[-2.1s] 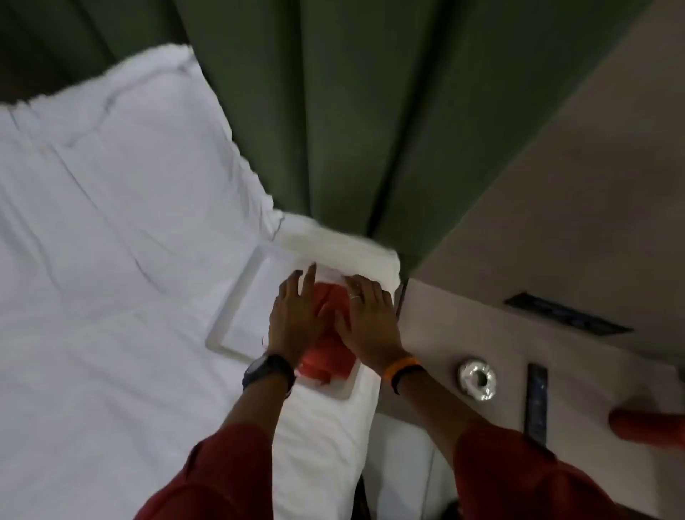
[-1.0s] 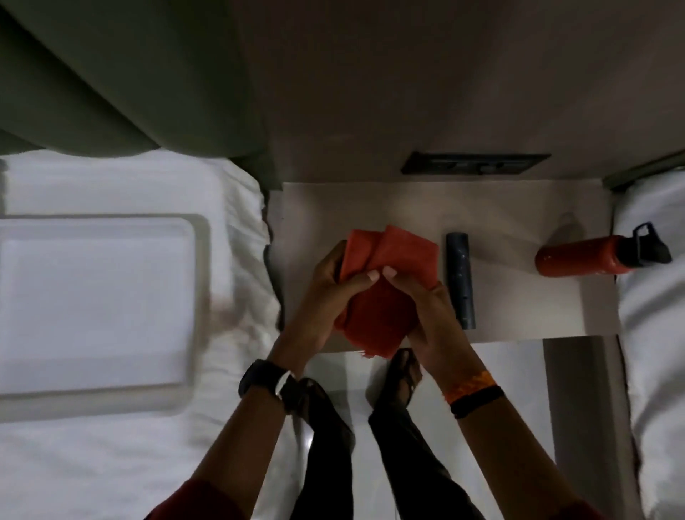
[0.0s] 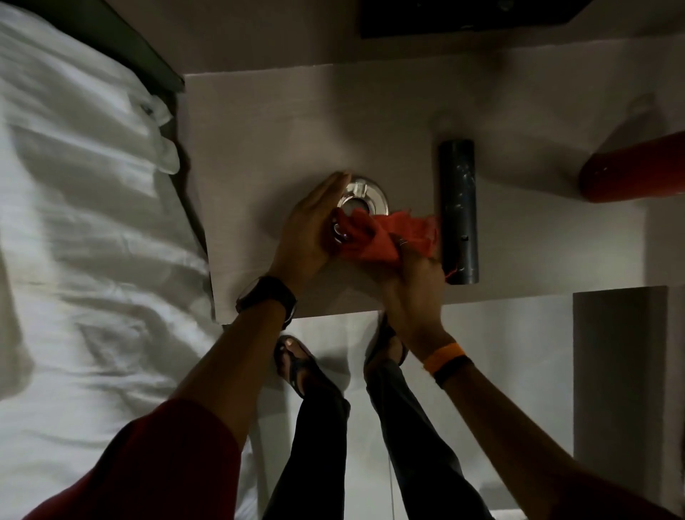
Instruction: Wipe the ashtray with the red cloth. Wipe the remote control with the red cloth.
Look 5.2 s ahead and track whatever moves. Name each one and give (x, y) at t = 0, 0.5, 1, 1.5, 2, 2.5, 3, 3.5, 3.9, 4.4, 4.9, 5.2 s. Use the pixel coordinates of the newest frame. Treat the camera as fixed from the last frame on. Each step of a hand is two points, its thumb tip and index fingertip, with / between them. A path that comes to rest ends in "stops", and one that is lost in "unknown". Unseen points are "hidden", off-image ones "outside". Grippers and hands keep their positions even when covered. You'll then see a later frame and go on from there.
red cloth: (385, 236) (384, 242) (385, 213) (371, 259) (381, 229) (421, 233) (374, 264) (359, 241) (371, 284) (512, 272) (519, 213) (535, 208)
black remote control: (458, 211) (458, 211) (458, 211) (458, 211) (458, 211) (458, 211) (458, 211) (458, 211) (458, 211) (458, 211) (510, 203) (509, 186)
left hand: (351, 215)/(342, 177) (347, 215)/(323, 182) (357, 236)/(351, 176) (337, 216)/(343, 180) (341, 222)/(343, 186) (331, 253)/(322, 188) (328, 221)/(318, 188) (346, 258)/(327, 189) (345, 252)/(313, 185) (388, 232)/(380, 206) (490, 190)/(498, 198) (483, 175)/(489, 177)
right hand: (378, 246)/(376, 234) (379, 264)/(374, 245) (359, 234)/(367, 198) (369, 278)/(362, 260) (356, 253)/(360, 217) (419, 252)/(417, 243) (347, 291)/(342, 253) (338, 274)/(342, 237) (364, 312)/(351, 284) (539, 272)/(543, 274) (530, 209)/(509, 217) (546, 194)/(524, 189)

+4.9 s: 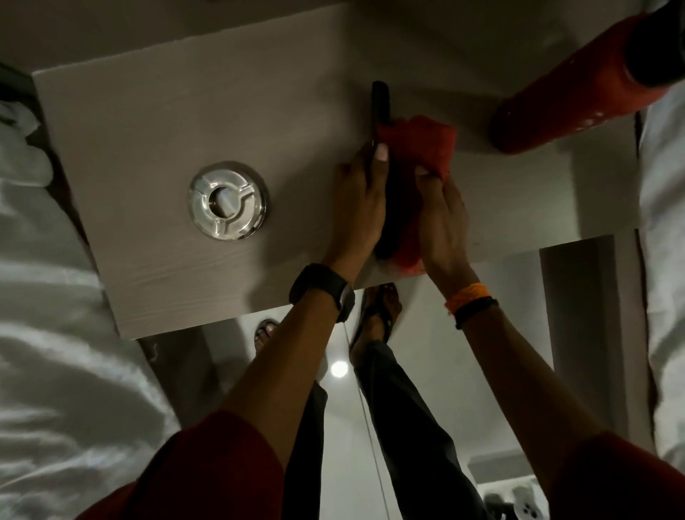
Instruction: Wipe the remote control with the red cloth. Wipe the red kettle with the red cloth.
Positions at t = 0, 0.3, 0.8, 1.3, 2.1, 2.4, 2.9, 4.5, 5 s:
red cloth: (413, 177) (416, 168) (356, 150) (427, 88) (352, 169) (349, 133) (346, 147) hidden (647, 41)
black remote control: (382, 166) (377, 146) (359, 105) (341, 197) (326, 155) (360, 221) (359, 196) (394, 199) (394, 199)
red bottle with black lid: (589, 86) (589, 86) (589, 86) (589, 86) (589, 86) (589, 86) (589, 86) (589, 86) (605, 79)
left hand: (378, 155)/(394, 163) (365, 139)/(382, 140) (346, 189)/(373, 192) (333, 167)/(367, 184) (311, 152)/(350, 158) (345, 174)/(372, 184) (341, 174)/(371, 183) outside outside
right hand: (422, 171)/(405, 183) (422, 151)/(401, 148) (358, 187)/(371, 152) (458, 60)/(437, 68) (349, 208)/(346, 169) (372, 135)/(381, 106) (368, 166)/(370, 141) unknown

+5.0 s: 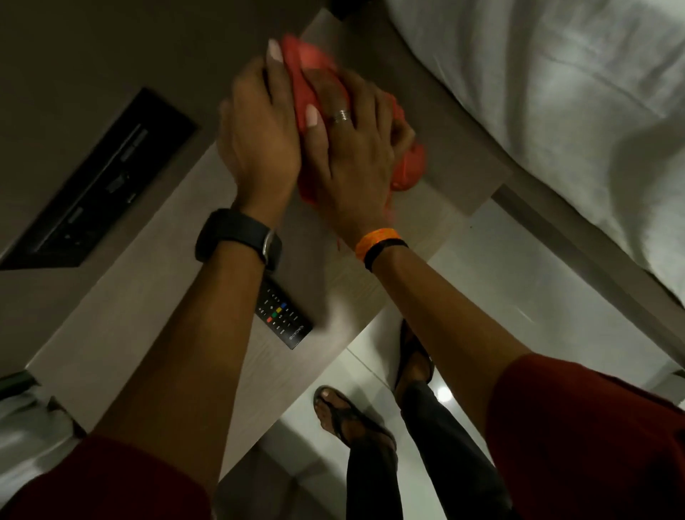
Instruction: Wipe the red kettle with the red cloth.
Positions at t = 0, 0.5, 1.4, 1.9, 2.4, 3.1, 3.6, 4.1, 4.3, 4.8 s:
red cloth: (337, 107) (406, 157) (382, 110) (344, 107) (377, 122) (375, 135) (376, 126) (376, 117) (340, 135) (397, 249)
red bottle with black lid: (350, 133) (355, 121) (348, 116) (280, 99) (327, 97) (322, 67) (282, 63) (229, 57) (234, 66) (313, 136)
left hand: (268, 47)/(297, 97) (323, 70)/(309, 62) (330, 104)/(300, 96) (284, 74)/(285, 104) (310, 93)/(285, 91) (352, 89)/(306, 71) unknown
right hand: (312, 108)/(318, 73) (438, 125)/(413, 134) (408, 76)/(393, 94) (353, 130)/(335, 117) (396, 77)/(383, 92) (395, 103)/(391, 102) unknown

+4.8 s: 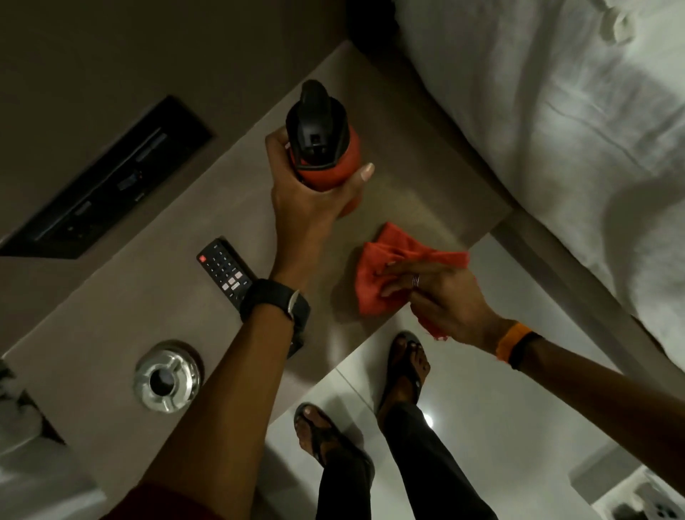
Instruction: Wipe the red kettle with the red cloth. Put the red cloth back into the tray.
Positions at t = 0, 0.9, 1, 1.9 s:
red cloth: (398, 273) (334, 340) (267, 383) outside
red bottle with black lid: (324, 155) (378, 144) stops
left hand: (366, 172)/(307, 123) (297, 336)/(245, 296) (257, 379)/(203, 335) outside
right hand: (404, 290)/(383, 293) (327, 351)/(307, 318) (264, 391)/(253, 354) outside

